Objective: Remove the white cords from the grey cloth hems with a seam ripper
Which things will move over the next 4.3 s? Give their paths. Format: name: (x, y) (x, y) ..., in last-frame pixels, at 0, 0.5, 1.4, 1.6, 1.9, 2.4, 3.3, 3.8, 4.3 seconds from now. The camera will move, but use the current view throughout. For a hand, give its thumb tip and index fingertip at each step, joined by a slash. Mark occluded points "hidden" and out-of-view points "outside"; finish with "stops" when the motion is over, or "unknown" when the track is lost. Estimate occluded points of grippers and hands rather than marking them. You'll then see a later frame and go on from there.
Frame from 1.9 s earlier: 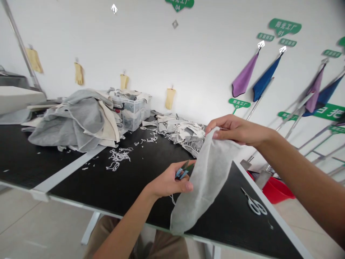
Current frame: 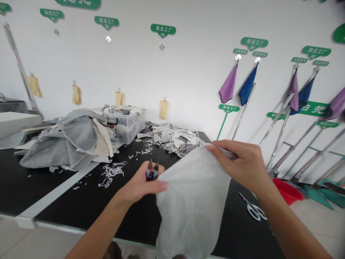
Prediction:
light grey cloth: (193, 201) (196, 170) (174, 221) stops
blue thread snips: (153, 171) (150, 117) (176, 201) (174, 207) (172, 209) (205, 179) (208, 181) (210, 182) (211, 183)
short white cord: hidden hidden (211, 191) (211, 191) (209, 191) (213, 187) (216, 183) stops
left hand: (167, 185)/(153, 184) (166, 127)/(156, 136) (179, 204)/(183, 201) (175, 209)/(183, 203) (170, 210)/(180, 206) (205, 176)/(207, 179) (212, 182)/(209, 181) (216, 184)/(211, 183) (216, 185)/(212, 184)
right hand: (208, 148)/(207, 147) (256, 125)/(252, 126) (218, 196)/(217, 206) (219, 193)/(218, 190) (208, 193)/(206, 191) (214, 185)/(213, 187) (218, 183)/(216, 184) stops

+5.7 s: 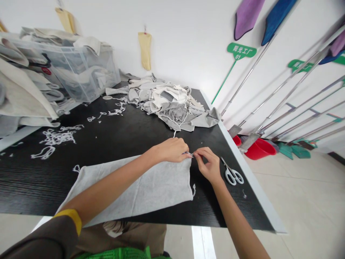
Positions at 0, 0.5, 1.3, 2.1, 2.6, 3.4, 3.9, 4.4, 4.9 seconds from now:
blue thread snips: (187, 153) (184, 151) (181, 149) (136, 158) (24, 234) outside outside (39, 252) (113, 226)
short white cord: (193, 155) (193, 154) (194, 152) (198, 148) (81, 123) hidden hidden hidden hidden
left hand: (191, 157)/(186, 155) (190, 154)/(186, 155) (187, 153)/(186, 154) (137, 163)/(140, 158) (23, 241)/(42, 221) outside/(8, 240) outside/(26, 249) (39, 258)/(60, 235) (118, 229)/(128, 213)
right hand: (197, 155)/(195, 156) (197, 154)/(195, 155) (198, 153)/(196, 154) (200, 149)/(200, 149) (80, 121)/(86, 125) (36, 133)/(24, 133) (39, 115)/(35, 116) (197, 184)/(199, 175) (196, 202)/(189, 197)

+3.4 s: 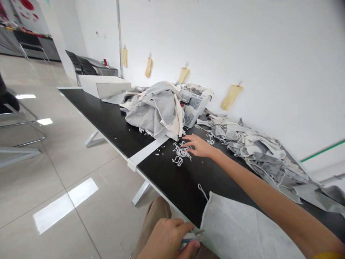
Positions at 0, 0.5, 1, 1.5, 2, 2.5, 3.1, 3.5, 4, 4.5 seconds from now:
blue thread snips: (191, 235) outside outside outside outside outside outside outside outside outside
left hand: (194, 246)/(196, 235) outside/(211, 256) outside outside outside outside outside outside outside outside
right hand: (188, 150)/(182, 147) (223, 151)/(215, 148) outside outside outside outside outside outside outside outside

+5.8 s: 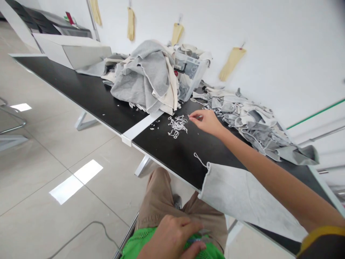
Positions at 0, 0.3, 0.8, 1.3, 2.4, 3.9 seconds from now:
light grey cloth: (245, 196) (245, 196) (245, 196) (235, 196) (242, 196) (251, 204)
blue thread snips: (198, 237) (206, 248) (206, 258) (192, 234) (213, 163) (214, 166)
looped white cord: (199, 158) (199, 158) (200, 160) (205, 152) (219, 152) (222, 154)
left hand: (202, 248)/(205, 230) outside/(212, 240) outside/(208, 249) (194, 244)/(198, 225) (219, 164)/(218, 163) (219, 169)/(216, 170)
right hand: (191, 119)/(189, 119) (199, 154)/(200, 149) (206, 164)/(205, 166) (210, 154)/(211, 154) (224, 156)/(226, 153) (227, 157)/(229, 154)

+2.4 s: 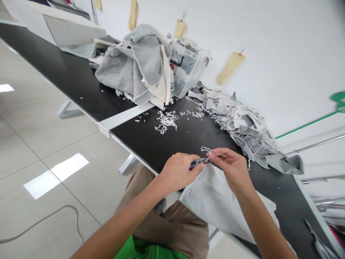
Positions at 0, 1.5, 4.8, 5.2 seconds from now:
light grey cloth: (225, 203) (234, 213) (234, 213) (243, 223)
blue thread snips: (198, 163) (198, 166) (141, 222) (158, 203)
left hand: (204, 164)/(203, 163) (203, 169)/(200, 171) (151, 234)/(149, 224) (172, 215)/(170, 202)
right hand: (210, 156)/(212, 152) (213, 156)/(216, 154) (199, 235)/(209, 222) (200, 217)/(195, 203)

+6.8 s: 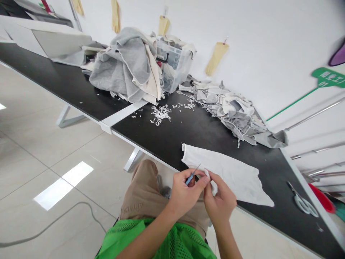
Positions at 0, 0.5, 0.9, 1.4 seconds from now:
blue thread snips: (192, 176) (186, 175) (179, 168) (165, 158)
left hand: (207, 177)/(207, 178) (199, 172)/(203, 174) (189, 165)/(192, 166) (173, 156)/(174, 154)
right hand: (206, 180)/(205, 172) (210, 179)/(207, 174) (210, 180)/(210, 176) (197, 186)/(191, 169)

